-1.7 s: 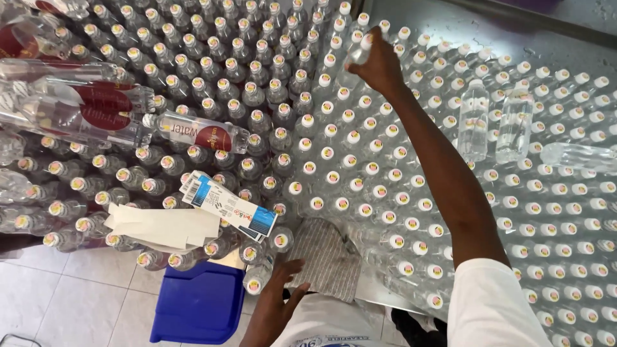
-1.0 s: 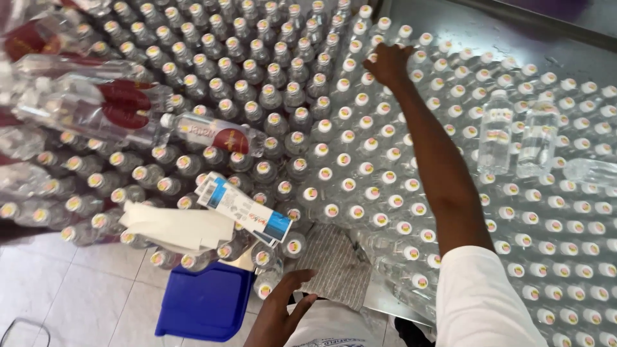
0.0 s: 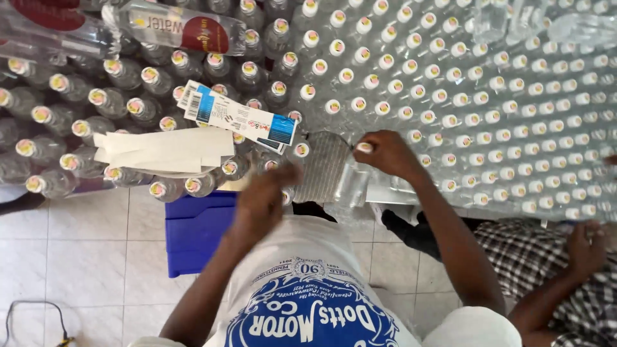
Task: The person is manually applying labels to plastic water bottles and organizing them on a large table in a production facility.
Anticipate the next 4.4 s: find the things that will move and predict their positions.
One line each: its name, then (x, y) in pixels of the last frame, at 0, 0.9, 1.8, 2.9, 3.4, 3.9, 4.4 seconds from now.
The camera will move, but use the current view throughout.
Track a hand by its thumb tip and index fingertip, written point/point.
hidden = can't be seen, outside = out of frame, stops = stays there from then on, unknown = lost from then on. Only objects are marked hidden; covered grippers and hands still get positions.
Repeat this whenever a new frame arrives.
clear water bottle with white cap: (353, 183) (332, 175) (335, 176) (339, 174) (332, 172) (338, 165) (339, 173)
grey striped cloth: (323, 167) (329, 170) (335, 174) (335, 175) (331, 177) (337, 170) (337, 175)
left hand: (282, 187)/(293, 194) (313, 186)/(312, 164) (325, 169)/(331, 164) (338, 170)/(328, 148) (334, 172)/(334, 150) (340, 170)/(335, 149) (340, 169)/(330, 148)
right hand: (352, 157)/(358, 148) (356, 175)/(363, 167) (353, 178)/(353, 171) (355, 175)/(350, 161) (335, 191)/(335, 177) (342, 166)/(346, 153) (356, 180)/(349, 168)

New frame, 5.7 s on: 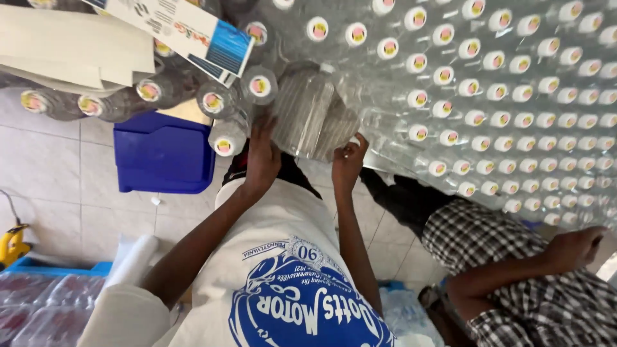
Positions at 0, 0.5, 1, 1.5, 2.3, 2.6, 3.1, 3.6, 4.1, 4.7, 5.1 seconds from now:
blue and white label: (183, 27) (183, 27) (183, 27) outside (144, 30) (195, 150) (436, 241) (425, 252) (409, 205) (462, 220) (439, 213)
grey striped cloth: (318, 114) (300, 105) (297, 108) (300, 112) (306, 117) stops
left hand: (268, 141)/(277, 116) (287, 131)/(293, 112) (294, 163)/(295, 160) (230, 66)/(233, 42) (153, 92)/(162, 78) (166, 172)/(152, 168) (378, 216)/(381, 201) (405, 228)/(411, 212) (392, 181)/(400, 146) (426, 233)/(443, 212) (411, 205)/(428, 195)
right hand: (342, 150)/(358, 134) (321, 109)/(330, 103) (323, 133)/(331, 118) (340, 130)/(342, 128) (571, 220)/(568, 217) (503, 320)/(502, 321) (396, 260)/(446, 259) (412, 246)/(436, 228) (414, 237)/(424, 218) (478, 225)/(473, 213) (426, 219)/(431, 214)

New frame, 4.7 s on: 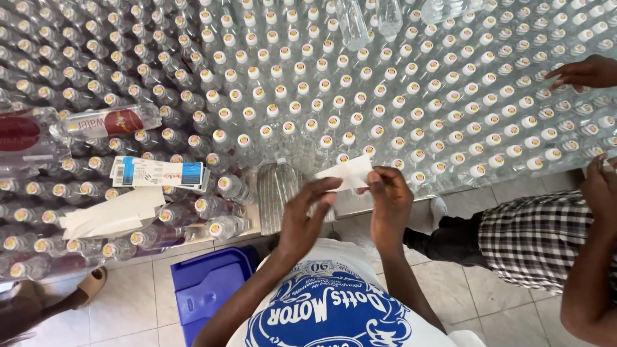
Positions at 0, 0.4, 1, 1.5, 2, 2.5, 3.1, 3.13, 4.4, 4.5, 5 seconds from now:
blue and white label: (345, 174) (333, 180) (382, 154) (353, 170) (311, 174) (306, 190) (299, 215) stops
white label backing strip: hidden hidden (134, 192) (116, 211) stops
left hand: (332, 195)/(334, 177) (317, 185)/(329, 176) (75, 219)/(95, 218) (143, 211)/(130, 207) (301, 188)/(287, 169) (282, 185)/(278, 185) (275, 209)/(273, 214) (275, 209)/(273, 213) (276, 211)/(273, 217) (276, 212)/(273, 218) (281, 214)/(278, 220)
right hand: (370, 175)/(369, 173) (330, 188)/(330, 183) (406, 155)/(399, 150) (371, 162)/(370, 158) (312, 198)/(309, 170) (313, 200)/(304, 198) (303, 204)/(307, 207) (303, 204)/(307, 207) (304, 206)/(307, 208) (304, 206)/(307, 209) (304, 213)/(309, 211)

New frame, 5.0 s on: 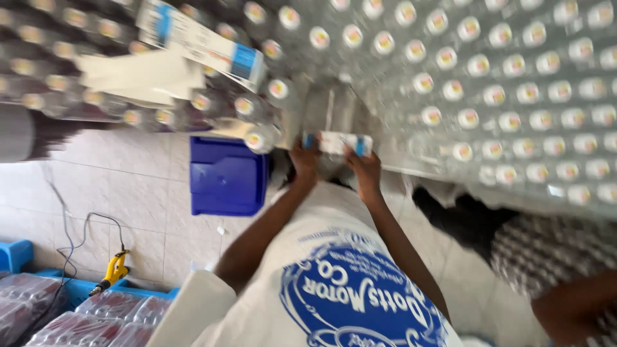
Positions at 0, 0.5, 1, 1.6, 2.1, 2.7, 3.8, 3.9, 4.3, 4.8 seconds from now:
clear water bottle with white cap: (338, 118) (367, 121) (313, 139) (309, 132) (290, 136) (321, 157) (384, 100) (387, 81) outside outside
blue and white label: (337, 144) (369, 158) (343, 170) (318, 182) (289, 184) hidden (318, 117) (320, 105) outside outside
left hand: (317, 137)/(311, 142) (324, 155)/(322, 155) (291, 127)/(276, 104) (301, 149)/(273, 109) (249, 162)/(248, 111) (262, 232)/(270, 132) (354, 145)/(337, 82) (355, 136)/(338, 75) (326, 97)/(316, 61) (292, 94)/(294, 81)
right hand: (346, 150)/(351, 149) (377, 172)/(389, 151) (366, 177)/(416, 124) (325, 182)/(344, 142) (297, 181)/(321, 122) (289, 161)/(326, 118) (353, 129)/(376, 53) (365, 110)/(376, 19) outside outside

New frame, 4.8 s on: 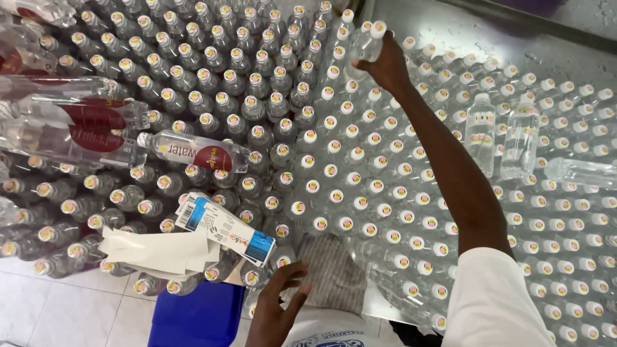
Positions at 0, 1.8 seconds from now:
left hand: (307, 283)/(306, 263) (228, 278)/(234, 257)
right hand: (350, 64)/(377, 30) (472, 194)/(484, 191)

